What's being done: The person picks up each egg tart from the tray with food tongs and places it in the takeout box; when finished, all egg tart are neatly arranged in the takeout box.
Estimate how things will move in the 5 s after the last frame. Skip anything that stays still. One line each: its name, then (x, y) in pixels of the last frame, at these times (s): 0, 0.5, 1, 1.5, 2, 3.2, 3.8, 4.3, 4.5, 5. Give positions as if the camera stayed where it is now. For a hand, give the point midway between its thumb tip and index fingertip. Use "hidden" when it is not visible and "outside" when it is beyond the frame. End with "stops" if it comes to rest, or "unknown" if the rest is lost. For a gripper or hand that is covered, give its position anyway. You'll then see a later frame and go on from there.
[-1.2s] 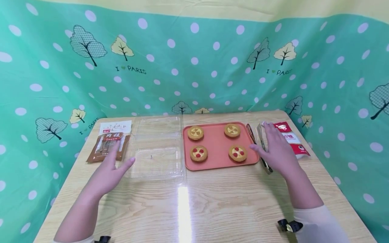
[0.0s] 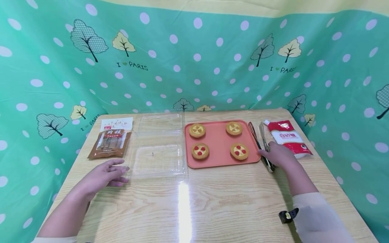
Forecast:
metal food tongs: (261, 144) (261, 144) (264, 145) (271, 133) (269, 132) (276, 157) (272, 156) (269, 155) (267, 153) (260, 147)
egg tart with red topping: (239, 152) (239, 152) (239, 152) (239, 152) (239, 152) (239, 152) (237, 150) (234, 149) (233, 145) (227, 138)
right hand: (263, 151) (260, 154) (263, 152) (270, 137) (269, 135) (281, 162) (275, 163) (273, 161) (271, 159) (263, 153)

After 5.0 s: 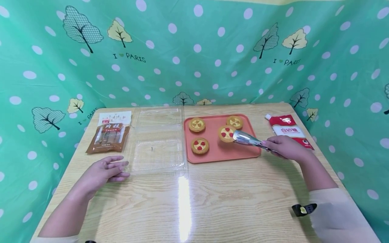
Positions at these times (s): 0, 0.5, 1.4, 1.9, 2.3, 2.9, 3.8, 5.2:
metal food tongs: (263, 144) (248, 142) (216, 139) (202, 138) (189, 139) (178, 140) (170, 141) (180, 130)
egg tart with red topping: (227, 134) (211, 132) (179, 134) (165, 136) (153, 138) (145, 140) (143, 144) (144, 145)
right hand: (264, 149) (249, 146) (217, 142) (204, 141) (191, 141) (180, 141) (171, 141) (183, 132)

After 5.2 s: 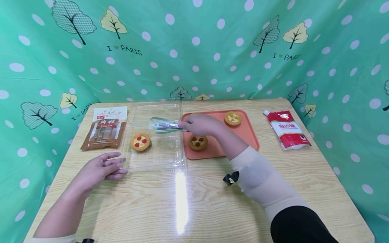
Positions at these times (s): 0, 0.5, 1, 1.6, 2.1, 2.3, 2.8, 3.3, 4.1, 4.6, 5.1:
metal food tongs: (178, 127) (204, 123) (222, 130) (236, 141) (232, 147) (231, 147) (231, 147) (231, 146) (224, 138) (211, 135) (200, 135)
egg tart with red topping: (198, 142) (198, 142) (198, 142) (198, 142) (198, 142) (198, 142) (199, 143) (199, 141) (189, 128) (176, 129) (166, 134)
right hand: (181, 128) (206, 126) (225, 134) (239, 145) (236, 150) (235, 151) (234, 151) (234, 150) (226, 142) (215, 139) (203, 138)

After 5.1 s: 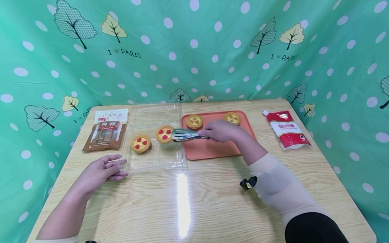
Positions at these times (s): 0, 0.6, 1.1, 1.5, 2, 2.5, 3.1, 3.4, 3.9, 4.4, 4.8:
metal food tongs: (199, 135) (193, 134) (185, 143) (185, 143) (191, 132) (215, 124) (229, 129) (226, 130) (223, 130) stops
right hand: (202, 138) (196, 135) (189, 144) (188, 145) (195, 135) (215, 126) (231, 132) (227, 133) (223, 133) stops

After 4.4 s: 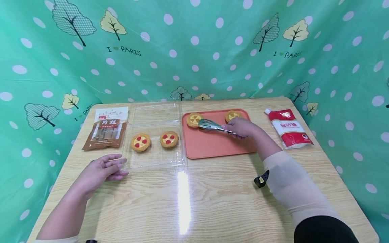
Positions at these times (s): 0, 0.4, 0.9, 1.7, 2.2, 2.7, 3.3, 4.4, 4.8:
metal food tongs: (223, 129) (223, 128) (215, 125) (185, 143) (176, 152) (172, 153) (168, 153) (182, 137) (208, 129)
egg tart with yellow topping: (194, 120) (194, 119) (181, 116) (149, 142) (143, 154) (141, 158) stops
right hand: (225, 131) (225, 130) (217, 128) (192, 144) (182, 152) (177, 152) (172, 152) (187, 139) (210, 132)

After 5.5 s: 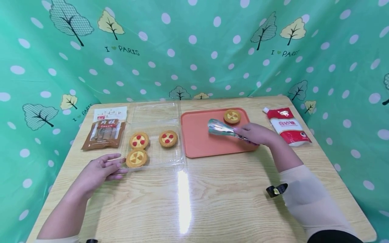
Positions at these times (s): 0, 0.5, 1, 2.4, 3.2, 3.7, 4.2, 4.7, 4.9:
metal food tongs: (236, 134) (256, 137) (262, 133) (254, 129) (226, 136) (206, 143) (195, 147) (189, 147) (188, 147)
egg tart with yellow topping: (232, 116) (232, 116) (232, 116) (225, 114) (189, 127) (168, 141) (160, 150) (157, 154) (156, 154)
right hand: (237, 137) (257, 140) (264, 137) (255, 133) (230, 139) (211, 146) (200, 147) (194, 147) (192, 148)

